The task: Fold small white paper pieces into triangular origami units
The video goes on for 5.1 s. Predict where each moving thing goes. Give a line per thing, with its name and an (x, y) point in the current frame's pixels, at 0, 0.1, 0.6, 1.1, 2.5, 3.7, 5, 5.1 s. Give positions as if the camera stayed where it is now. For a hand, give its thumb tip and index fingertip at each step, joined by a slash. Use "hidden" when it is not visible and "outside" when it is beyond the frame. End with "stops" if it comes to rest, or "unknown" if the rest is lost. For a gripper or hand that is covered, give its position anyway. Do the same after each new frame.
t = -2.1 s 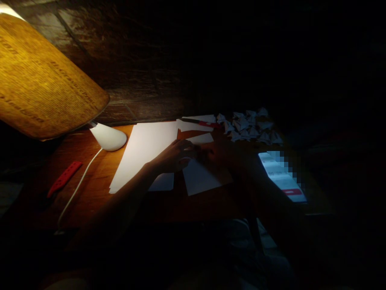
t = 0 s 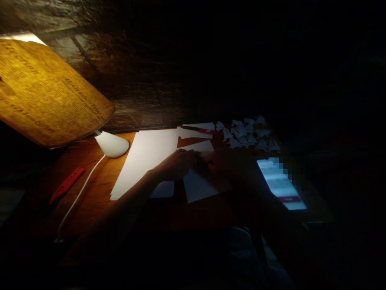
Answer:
left hand: (187, 167)/(196, 166) (187, 167)/(196, 166) (187, 167)/(196, 165) (187, 167)/(195, 166) (187, 168)/(196, 167) (186, 167)/(195, 166) (187, 163)/(193, 157) (187, 163)/(192, 160)
right hand: (210, 164)/(208, 166) (210, 164)/(207, 166) (211, 164)/(207, 167) (210, 163)/(206, 166) (212, 163)/(206, 165) (211, 163)/(204, 165) (201, 161)/(197, 156) (200, 162)/(197, 158)

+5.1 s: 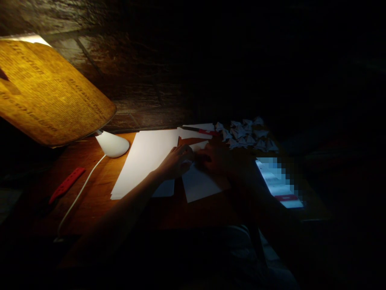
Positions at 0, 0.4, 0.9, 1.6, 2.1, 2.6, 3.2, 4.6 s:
small folded white paper piece: (190, 161) (190, 160) (191, 155) (190, 151) stops
left hand: (187, 163)/(192, 160) (190, 162)/(193, 161) (191, 158)/(190, 158) (195, 156)/(191, 154) stops

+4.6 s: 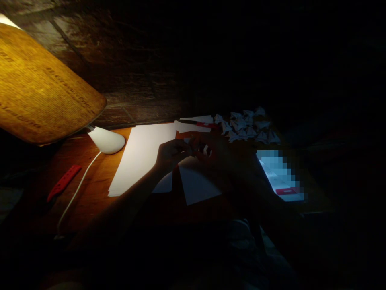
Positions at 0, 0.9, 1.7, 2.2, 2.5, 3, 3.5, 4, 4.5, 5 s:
small folded white paper piece: (189, 145) (191, 148) (191, 141) (190, 144) (191, 145) (188, 147) (189, 151) (188, 152) stops
left hand: (192, 153)/(188, 151) (192, 153)/(190, 151) (190, 149)/(182, 135) (190, 150)/(186, 149) (191, 150)/(185, 150) (190, 152)/(185, 152) (191, 157)/(189, 149) (188, 156)/(191, 151) stops
right hand: (194, 153)/(195, 152) (197, 150)/(195, 147) (190, 148)/(196, 135) (187, 150)/(192, 140) (188, 150)/(192, 148) (192, 146)/(196, 148) (196, 148)/(198, 148) (198, 154)/(199, 155) stops

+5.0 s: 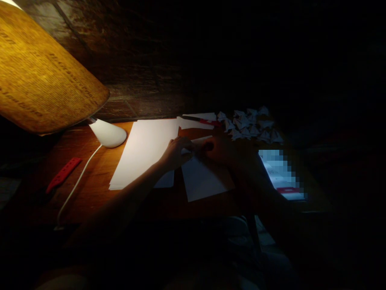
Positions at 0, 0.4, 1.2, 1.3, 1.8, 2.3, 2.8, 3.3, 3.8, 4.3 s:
loose white paper sheet: (205, 169) (205, 169) (210, 162) (211, 161) (210, 159) (210, 155) stops

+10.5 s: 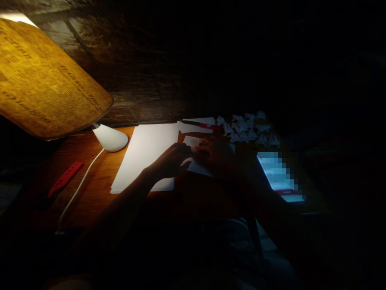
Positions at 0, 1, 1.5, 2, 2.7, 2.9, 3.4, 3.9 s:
left hand: (189, 161)/(195, 158) (187, 162)/(196, 158) (187, 162)/(198, 155) (188, 163)/(198, 154) (187, 163)/(199, 156) (188, 162)/(198, 153) (188, 156)/(196, 145) (193, 149)/(193, 145)

